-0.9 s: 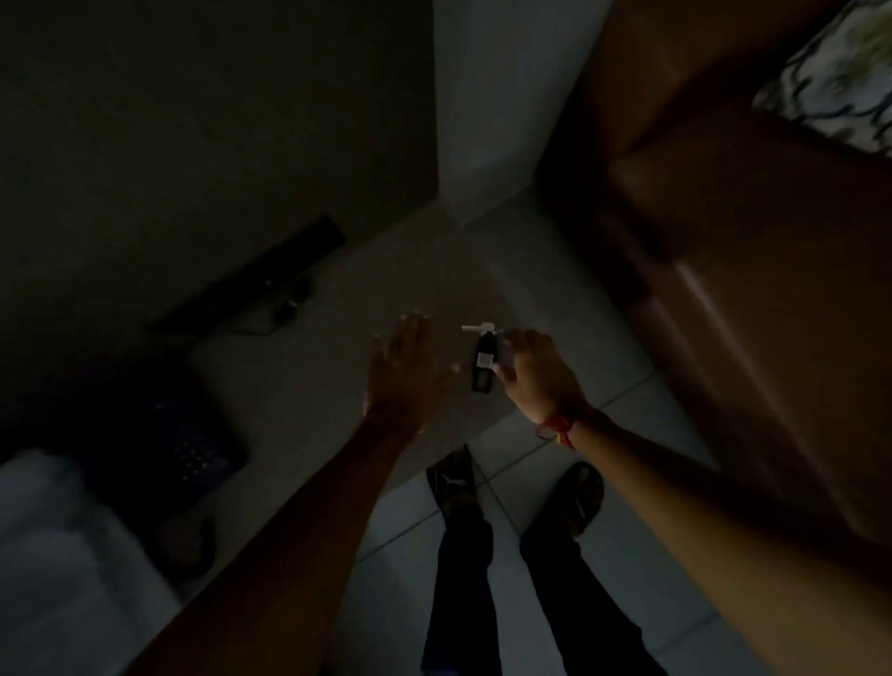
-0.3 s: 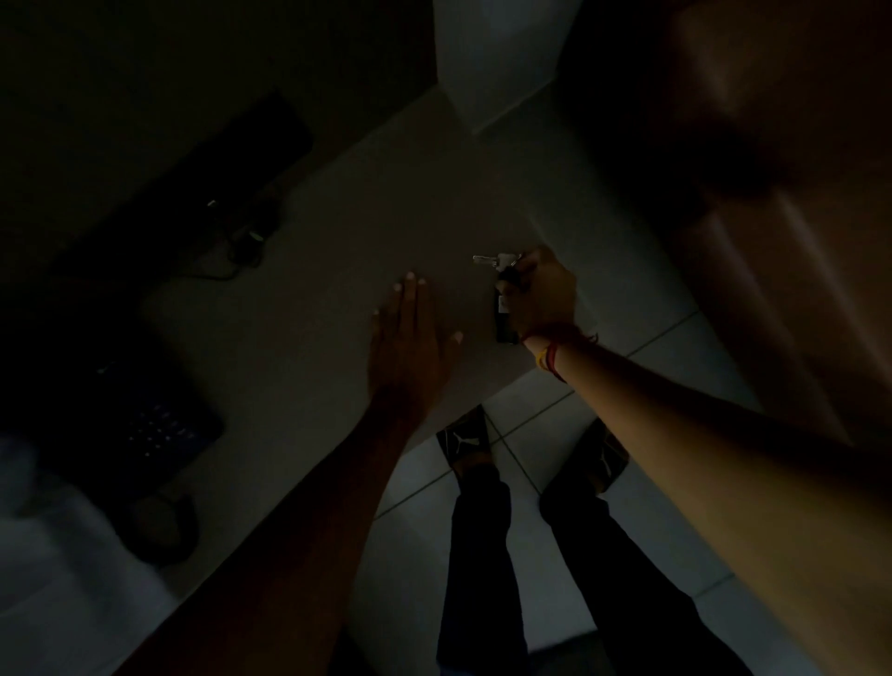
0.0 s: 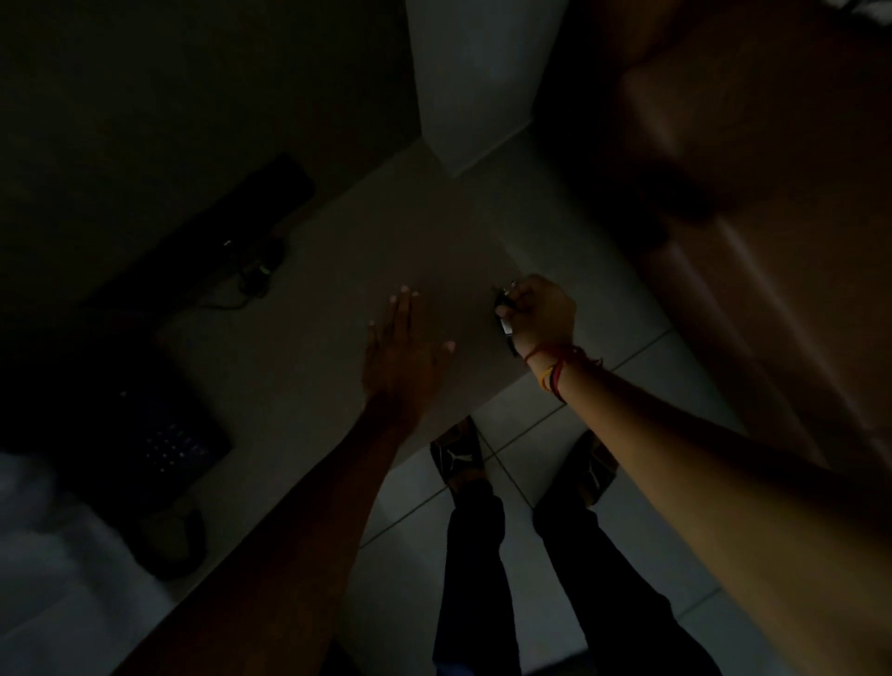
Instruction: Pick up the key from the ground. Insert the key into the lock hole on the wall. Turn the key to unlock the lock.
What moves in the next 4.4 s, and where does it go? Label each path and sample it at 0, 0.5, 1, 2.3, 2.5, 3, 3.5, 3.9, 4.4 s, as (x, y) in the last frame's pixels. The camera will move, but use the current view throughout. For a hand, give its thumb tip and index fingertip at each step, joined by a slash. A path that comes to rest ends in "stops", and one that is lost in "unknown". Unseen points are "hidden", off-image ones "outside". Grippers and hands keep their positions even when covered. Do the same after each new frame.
silver key with black tag: (506, 322) (817, 119) hidden hidden hidden hidden hidden hidden hidden
left hand: (447, 340)/(410, 291) (641, 60)/outside unknown
right hand: (503, 311)/(508, 302) (820, 87)/(836, 37) unknown

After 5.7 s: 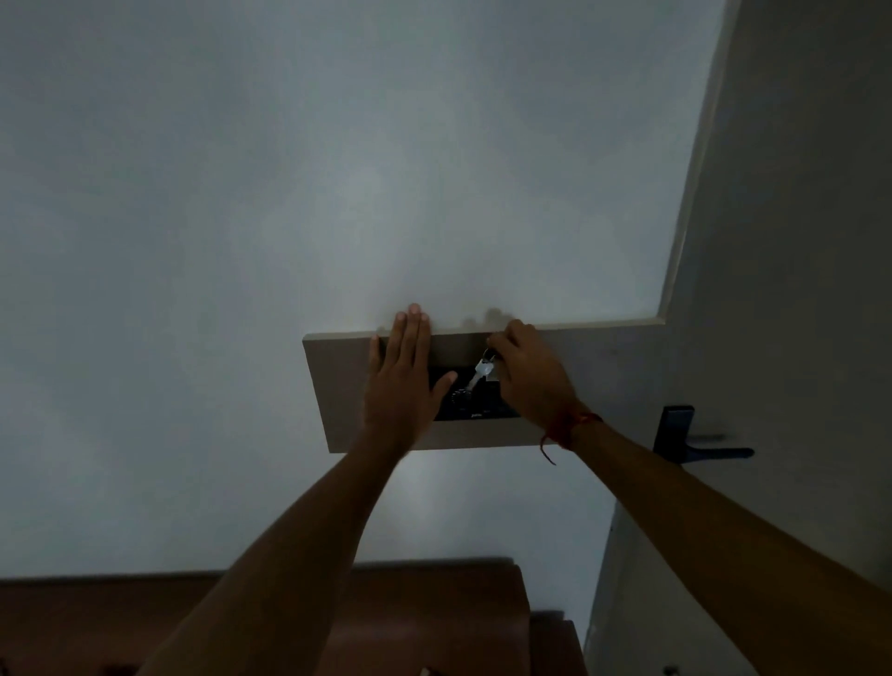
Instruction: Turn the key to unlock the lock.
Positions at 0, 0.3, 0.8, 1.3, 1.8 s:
right hand: (501, 367)/(496, 350) (489, 385)/(484, 372) (497, 372)/(494, 365) (509, 348)/(507, 357) (513, 360)/(507, 367)

